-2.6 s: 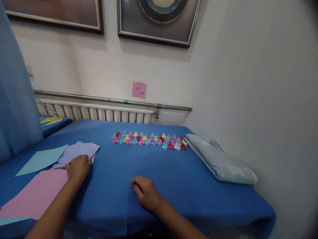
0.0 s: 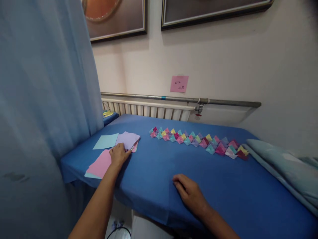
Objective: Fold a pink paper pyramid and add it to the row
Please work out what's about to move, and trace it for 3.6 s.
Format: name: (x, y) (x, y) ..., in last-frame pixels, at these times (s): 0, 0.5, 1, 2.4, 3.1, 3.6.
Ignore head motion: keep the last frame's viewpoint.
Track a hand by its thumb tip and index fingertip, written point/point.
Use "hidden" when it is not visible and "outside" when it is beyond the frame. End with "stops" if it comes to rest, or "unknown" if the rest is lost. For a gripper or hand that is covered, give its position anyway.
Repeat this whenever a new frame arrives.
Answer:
left hand: (129, 149)/(125, 147) (120, 143)/(122, 147) (122, 145)/(119, 146) (131, 148)/(124, 146) (124, 142)/(122, 144) (130, 147)/(125, 145)

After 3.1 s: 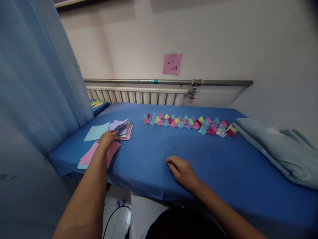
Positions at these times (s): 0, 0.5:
left hand: (117, 131)/(115, 134) (124, 136)/(118, 134)

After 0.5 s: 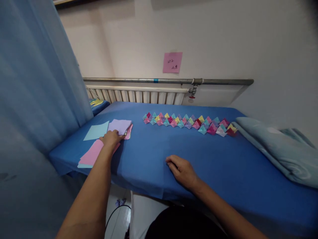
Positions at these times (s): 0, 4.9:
left hand: (124, 135)/(118, 133) (111, 132)/(110, 134)
right hand: (170, 162)/(166, 164) (123, 126)/(123, 130)

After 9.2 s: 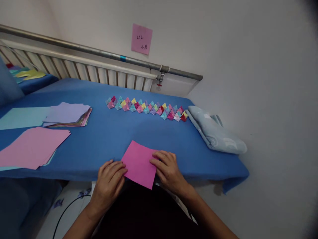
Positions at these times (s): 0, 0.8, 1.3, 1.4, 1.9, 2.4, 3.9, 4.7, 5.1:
magenta paper sheet: (140, 163) (144, 158) (144, 158) (143, 158) (144, 158) (144, 158) (144, 160) (136, 158) (135, 158)
left hand: (122, 173)/(128, 169) (134, 164)/(132, 163) (133, 159)/(127, 163) (133, 159)/(126, 161) (134, 167)/(147, 163) (125, 175)/(140, 166) (138, 170)/(140, 163) (135, 169)/(140, 166) (138, 169)/(141, 168)
right hand: (157, 166)/(149, 162) (159, 161)/(158, 149) (159, 159)/(159, 146) (158, 159)/(158, 147) (160, 160)/(156, 154) (153, 180)/(151, 165) (152, 174)/(149, 155) (149, 171)/(143, 167) (154, 164)/(150, 164)

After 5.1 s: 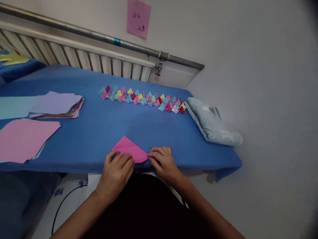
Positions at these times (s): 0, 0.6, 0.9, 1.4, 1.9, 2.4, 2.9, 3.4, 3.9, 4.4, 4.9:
magenta paper sheet: (130, 150) (131, 148) (132, 148) (132, 148) (131, 148) (128, 149) (130, 154) (138, 163) (137, 154) (137, 150) (137, 148)
left hand: (132, 161)/(136, 161) (134, 157)/(131, 159) (134, 155)/(130, 159) (134, 153)/(130, 158) (129, 156)/(129, 153) (122, 168)/(134, 159) (129, 164)/(132, 162) (125, 156)/(126, 150) (130, 155)/(135, 156) (132, 159)/(137, 157) (135, 158)/(136, 158)
right hand: (150, 157)/(146, 157) (149, 154)/(149, 156) (150, 153)/(151, 155) (150, 153)/(151, 155) (150, 153)/(150, 154) (149, 154)/(148, 153) (144, 165)/(139, 158) (139, 145)/(136, 142) (138, 140)/(135, 130) (146, 163)/(140, 161) (150, 156)/(147, 156)

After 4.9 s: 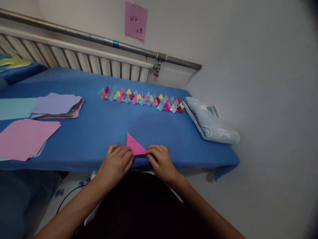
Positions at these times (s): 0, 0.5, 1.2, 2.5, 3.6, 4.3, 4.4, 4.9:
magenta paper sheet: (135, 146) (135, 146) (135, 146) (134, 147) (130, 148) (135, 168) (135, 165) (132, 147)
left hand: (133, 155)/(134, 155) (132, 151)/(130, 153) (130, 150)/(128, 153) (126, 153)/(124, 152) (124, 154)/(123, 154) (129, 162)/(128, 163) (129, 158)/(130, 158) (132, 147)/(127, 145)
right hand: (148, 154)/(145, 154) (148, 151)/(148, 154) (149, 151)/(150, 155) (141, 152)/(140, 141) (144, 152)/(142, 150) (136, 163)/(132, 168) (137, 159)/(132, 164) (136, 148)/(129, 140)

